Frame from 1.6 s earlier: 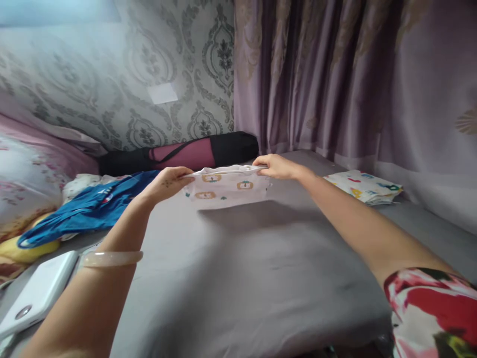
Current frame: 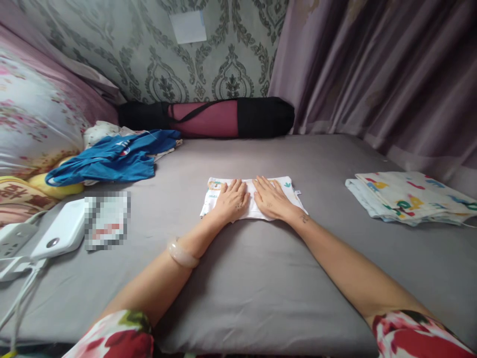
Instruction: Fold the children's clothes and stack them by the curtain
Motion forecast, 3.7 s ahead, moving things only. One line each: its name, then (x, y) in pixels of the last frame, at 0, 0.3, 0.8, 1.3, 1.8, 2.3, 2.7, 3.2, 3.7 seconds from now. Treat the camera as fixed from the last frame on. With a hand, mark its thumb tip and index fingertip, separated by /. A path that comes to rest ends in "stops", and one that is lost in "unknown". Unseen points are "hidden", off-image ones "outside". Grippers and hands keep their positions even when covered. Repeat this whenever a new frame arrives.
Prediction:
left hand: (248, 194)/(245, 183) (242, 191)/(238, 180) (242, 193)/(235, 185) (232, 189)/(224, 181) (224, 192)/(221, 185) (224, 193)/(222, 185) (220, 190)/(220, 183) (216, 189)/(220, 182) (212, 182)/(213, 176)
right hand: (256, 194)/(254, 181) (262, 190)/(261, 179) (262, 192)/(261, 182) (272, 190)/(273, 181) (275, 188)/(279, 179) (244, 193)/(243, 182) (237, 194)/(238, 182) (228, 196)/(229, 184) (208, 199)/(208, 185)

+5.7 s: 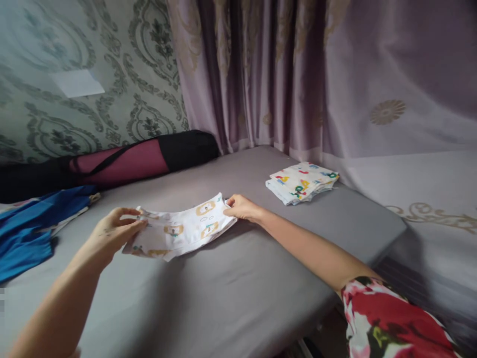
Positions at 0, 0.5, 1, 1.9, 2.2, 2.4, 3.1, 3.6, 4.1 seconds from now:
white lion-print children's shorts: (183, 230) (267, 177) (307, 167) (301, 177) (298, 178) (297, 178) (305, 175) stops
left hand: (152, 219)/(143, 216) (235, 168)/(237, 163) (289, 176)/(282, 166) (285, 189)/(278, 182) (282, 189)/(279, 184) (282, 187)/(280, 183) (285, 192)/(283, 187) (260, 207)/(262, 208) (172, 215)/(171, 217)
right hand: (226, 215)/(226, 207) (298, 164)/(292, 160) (333, 154)/(322, 149) (327, 170)/(321, 166) (328, 174)/(323, 169) (315, 166)/(313, 165) (286, 177)/(285, 172) (286, 181)/(286, 175) (263, 201)/(255, 187)

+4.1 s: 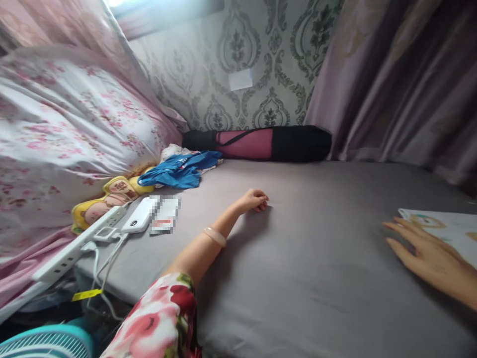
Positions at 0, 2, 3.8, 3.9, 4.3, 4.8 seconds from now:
blue Pepsi T-shirt: (181, 169) (245, 174) (284, 220) (285, 221) (280, 219) (278, 209)
left hand: (269, 199)/(268, 201) (245, 149)/(244, 152) (260, 191)/(255, 192) (264, 195)/(258, 197) (256, 192)/(252, 194) (251, 181)/(250, 190)
right hand: (388, 243)/(377, 218) (324, 241)/(317, 229) (328, 211)/(335, 214) (342, 215)/(343, 217) (298, 207)/(296, 209) (297, 186)/(298, 186)

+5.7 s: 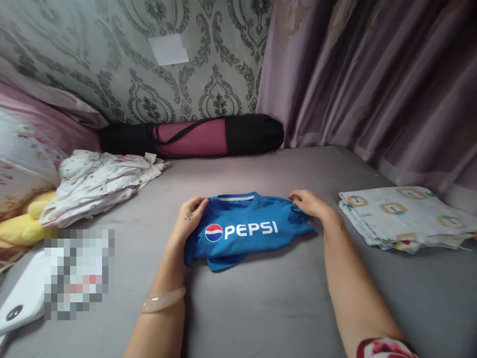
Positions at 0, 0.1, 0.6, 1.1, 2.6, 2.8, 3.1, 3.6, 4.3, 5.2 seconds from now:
blue Pepsi T-shirt: (246, 229) (246, 229) (243, 230) (244, 229) (233, 194) (219, 155) (243, 175) (249, 162) (243, 151) hidden
left hand: (209, 199)/(210, 203) (210, 201)/(210, 204) (207, 204)/(207, 204) (204, 202)/(206, 203) (158, 80)/(162, 84) outside/(119, 17) (147, 58)/(150, 66) (181, 58)/(176, 57) (153, 32)/(144, 28) unknown
right hand: (294, 200)/(287, 200) (288, 195)/(282, 195) (258, 207)/(257, 207) (258, 198)/(253, 196) (295, 106)/(295, 108) (308, 56)/(303, 63) (305, 78)/(307, 88) (318, 48)/(311, 67) (324, 5)/(312, 26) unknown

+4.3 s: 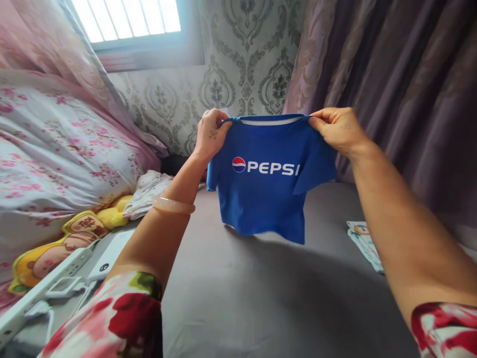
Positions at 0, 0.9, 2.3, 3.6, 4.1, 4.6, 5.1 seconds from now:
blue Pepsi T-shirt: (265, 177) (288, 225) (254, 249) stops
left hand: (230, 125)/(227, 124) (196, 104)/(203, 105) (233, 197)/(232, 199) (221, 206)/(215, 207) (217, 202)/(209, 207) (211, 202)/(210, 204) (211, 206)/(209, 207)
right hand: (304, 119)/(301, 123) (369, 100)/(345, 98) (271, 198)/(270, 200) (292, 214)/(293, 216) unknown

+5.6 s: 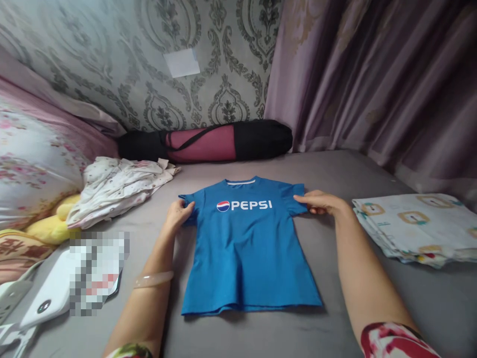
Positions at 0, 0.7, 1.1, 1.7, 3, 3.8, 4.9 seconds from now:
left hand: (195, 202)/(189, 209) (220, 204)/(217, 194) (231, 213)/(225, 199) (237, 220)/(229, 199) (196, 324)/(194, 278) (193, 289)/(196, 280) (174, 298)/(178, 276)
right hand: (290, 199)/(304, 205) (274, 192)/(276, 186) (260, 190)/(269, 180) (249, 190)/(255, 179) (313, 302)/(304, 294) (316, 305)/(308, 304) (339, 297)/(327, 285)

